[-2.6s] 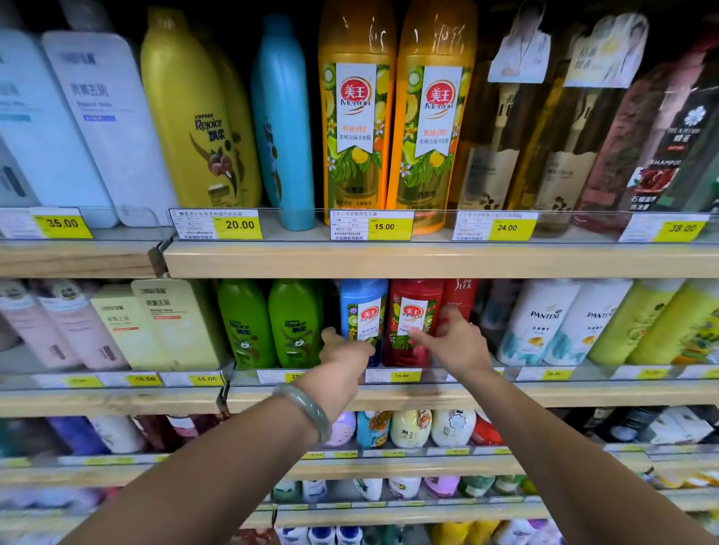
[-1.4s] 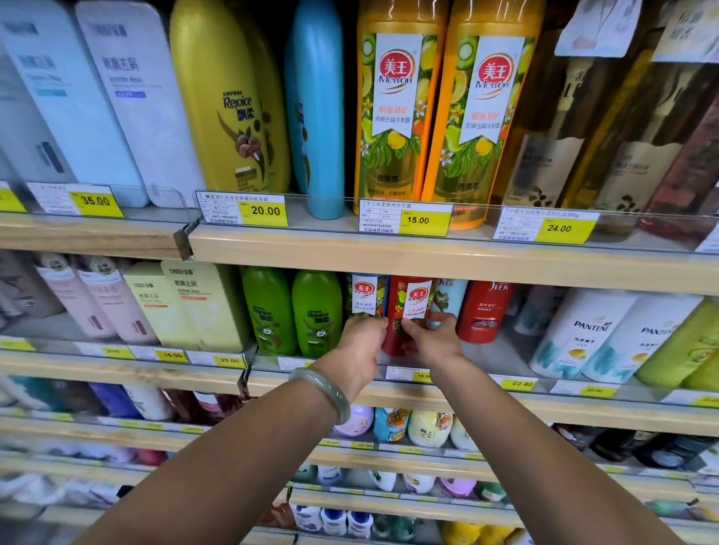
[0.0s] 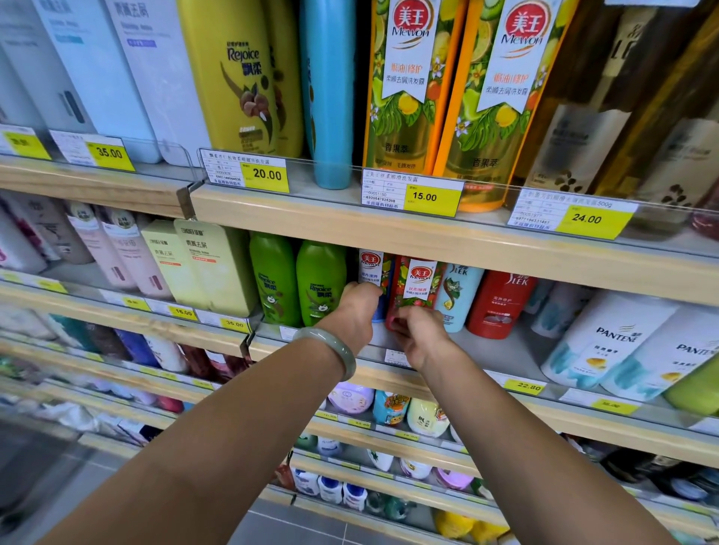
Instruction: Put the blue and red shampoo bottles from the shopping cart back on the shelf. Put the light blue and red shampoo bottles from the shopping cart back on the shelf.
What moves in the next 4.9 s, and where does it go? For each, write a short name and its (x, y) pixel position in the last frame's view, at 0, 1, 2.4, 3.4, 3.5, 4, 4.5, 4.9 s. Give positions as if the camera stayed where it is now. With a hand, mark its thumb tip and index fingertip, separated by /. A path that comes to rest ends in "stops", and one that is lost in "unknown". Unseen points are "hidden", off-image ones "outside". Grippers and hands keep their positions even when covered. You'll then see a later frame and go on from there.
red shampoo bottle with white label: (413, 291) (401, 310) stops
left hand: (381, 295)/(379, 288) (119, 372)/(131, 379) outside outside outside outside outside outside
right hand: (391, 322)/(397, 311) (183, 374)/(176, 383) outside outside outside outside outside outside

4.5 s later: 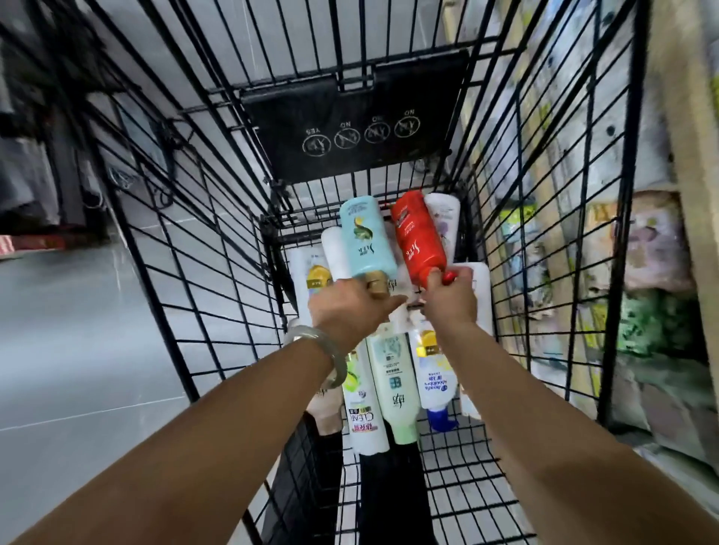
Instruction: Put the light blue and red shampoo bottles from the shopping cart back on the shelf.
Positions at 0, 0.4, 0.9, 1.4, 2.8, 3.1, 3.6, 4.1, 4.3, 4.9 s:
light blue pump shampoo bottle: (366, 239) (367, 282) (308, 514) outside hidden hidden hidden hidden hidden hidden
red pump shampoo bottle: (418, 237) (430, 293) outside outside hidden hidden hidden hidden hidden hidden
left hand: (403, 289)/(365, 289) (377, 317)/(347, 304) outside unknown
right hand: (438, 269)/(445, 274) (467, 314)/(482, 311) outside unknown

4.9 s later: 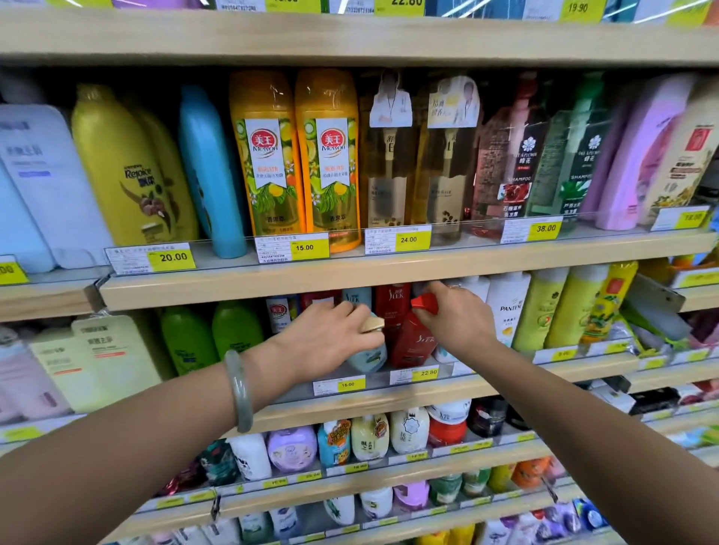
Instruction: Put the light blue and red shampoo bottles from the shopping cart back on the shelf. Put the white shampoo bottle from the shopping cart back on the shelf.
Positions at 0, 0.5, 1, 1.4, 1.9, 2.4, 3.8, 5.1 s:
light blue pump shampoo bottle: (367, 351) (375, 340) (384, 333) (384, 331) (365, 332) (365, 330) (367, 327) hidden
red pump shampoo bottle: (415, 336) (418, 331) (417, 322) (417, 320) (409, 325) (404, 327) (406, 326) hidden
left hand: (335, 348)/(365, 339) (368, 352)/(391, 338) (389, 336)/(384, 315) (393, 347)/(371, 310) (375, 323)/(363, 312) (372, 334)/(357, 337) (370, 329)/(368, 342) outside
right hand: (415, 300)/(425, 291) (422, 302)/(435, 294) (398, 311)/(425, 295) (394, 306)/(425, 288) (401, 309)/(427, 284) (394, 319)/(420, 286) (406, 329)/(422, 320) outside

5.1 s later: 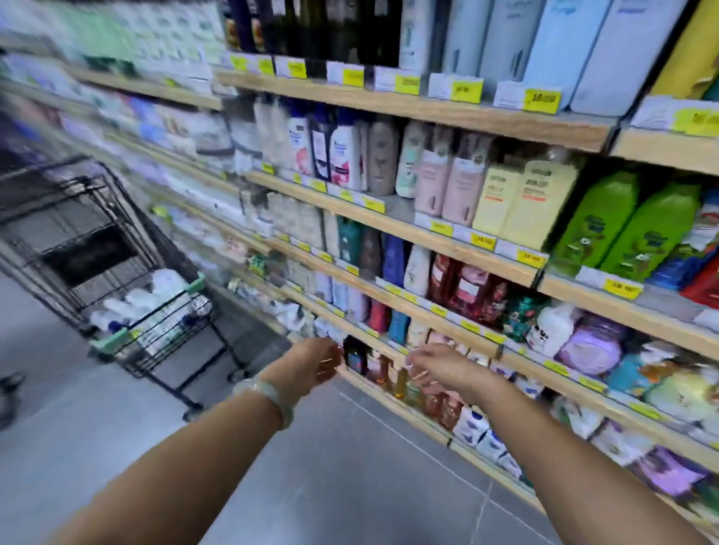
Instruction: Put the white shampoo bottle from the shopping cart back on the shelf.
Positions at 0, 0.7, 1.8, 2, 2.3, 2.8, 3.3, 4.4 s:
white shampoo bottle with blue pump: (106, 321) (106, 321) (106, 321) (106, 321) (106, 321) (105, 322) (97, 306) (102, 313)
white shampoo bottle with blue pump: hidden (176, 309) (176, 309) (176, 309) (176, 309) (181, 313) (157, 290) (141, 298)
left hand: (329, 346)/(335, 349) (115, 326)/(117, 324) (67, 279)/(73, 282) (90, 292)/(101, 294) (121, 318)/(129, 317) (112, 327)/(123, 328) (77, 293)/(83, 290) (104, 292)/(89, 288)
right hand: (402, 355)/(402, 364) (197, 298)/(201, 304) (127, 287)/(129, 292) (148, 300)/(146, 304) (165, 315)/(181, 316) (172, 323)/(190, 326) (148, 290)/(162, 296) (125, 295)/(140, 287)

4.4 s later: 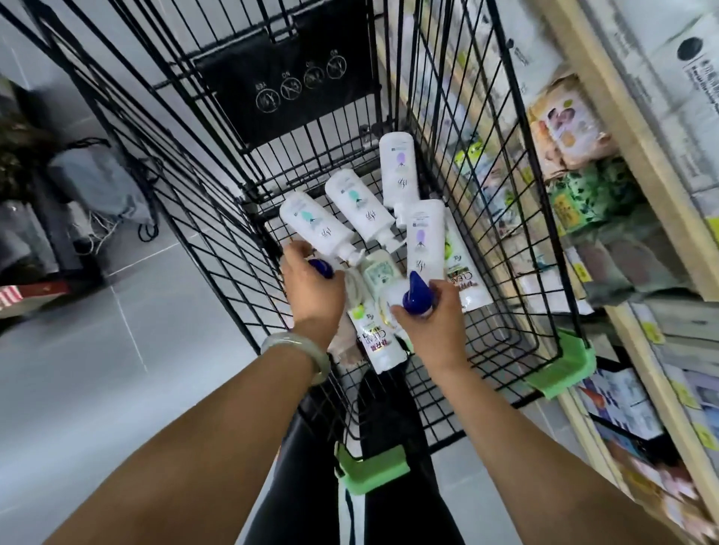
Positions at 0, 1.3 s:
white shampoo bottle with blue pump: (319, 278) (368, 269)
left hand: (346, 271)/(314, 243) (386, 297)/(366, 247)
right hand: (390, 308)/(416, 284) (406, 311)/(427, 291)

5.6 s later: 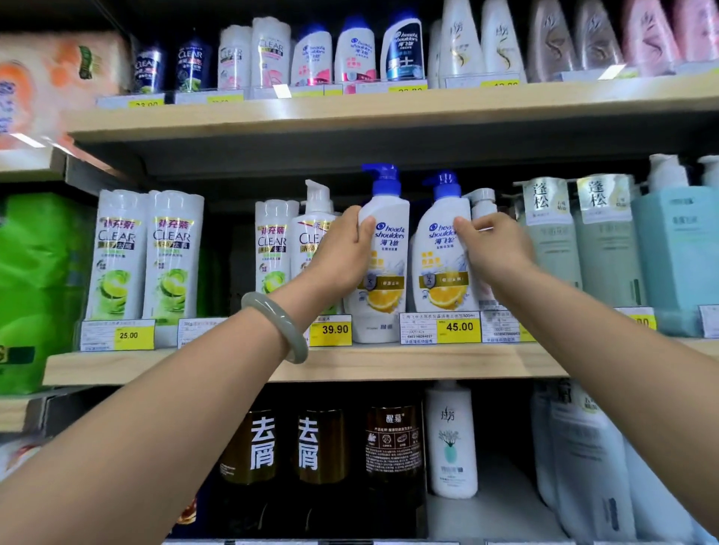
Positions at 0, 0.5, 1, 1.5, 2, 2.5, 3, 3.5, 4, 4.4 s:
left hand: (373, 213)/(371, 215) (388, 265)/(362, 204) (378, 283)/(354, 220) (377, 292)/(376, 224) (357, 290)/(374, 230) (313, 322)/(320, 282) outside unknown
right hand: (460, 213)/(467, 228) (430, 272)/(470, 265) (431, 270)/(457, 267) (431, 280)/(466, 275) (437, 281)/(465, 257) (381, 313)/(382, 297) outside unknown

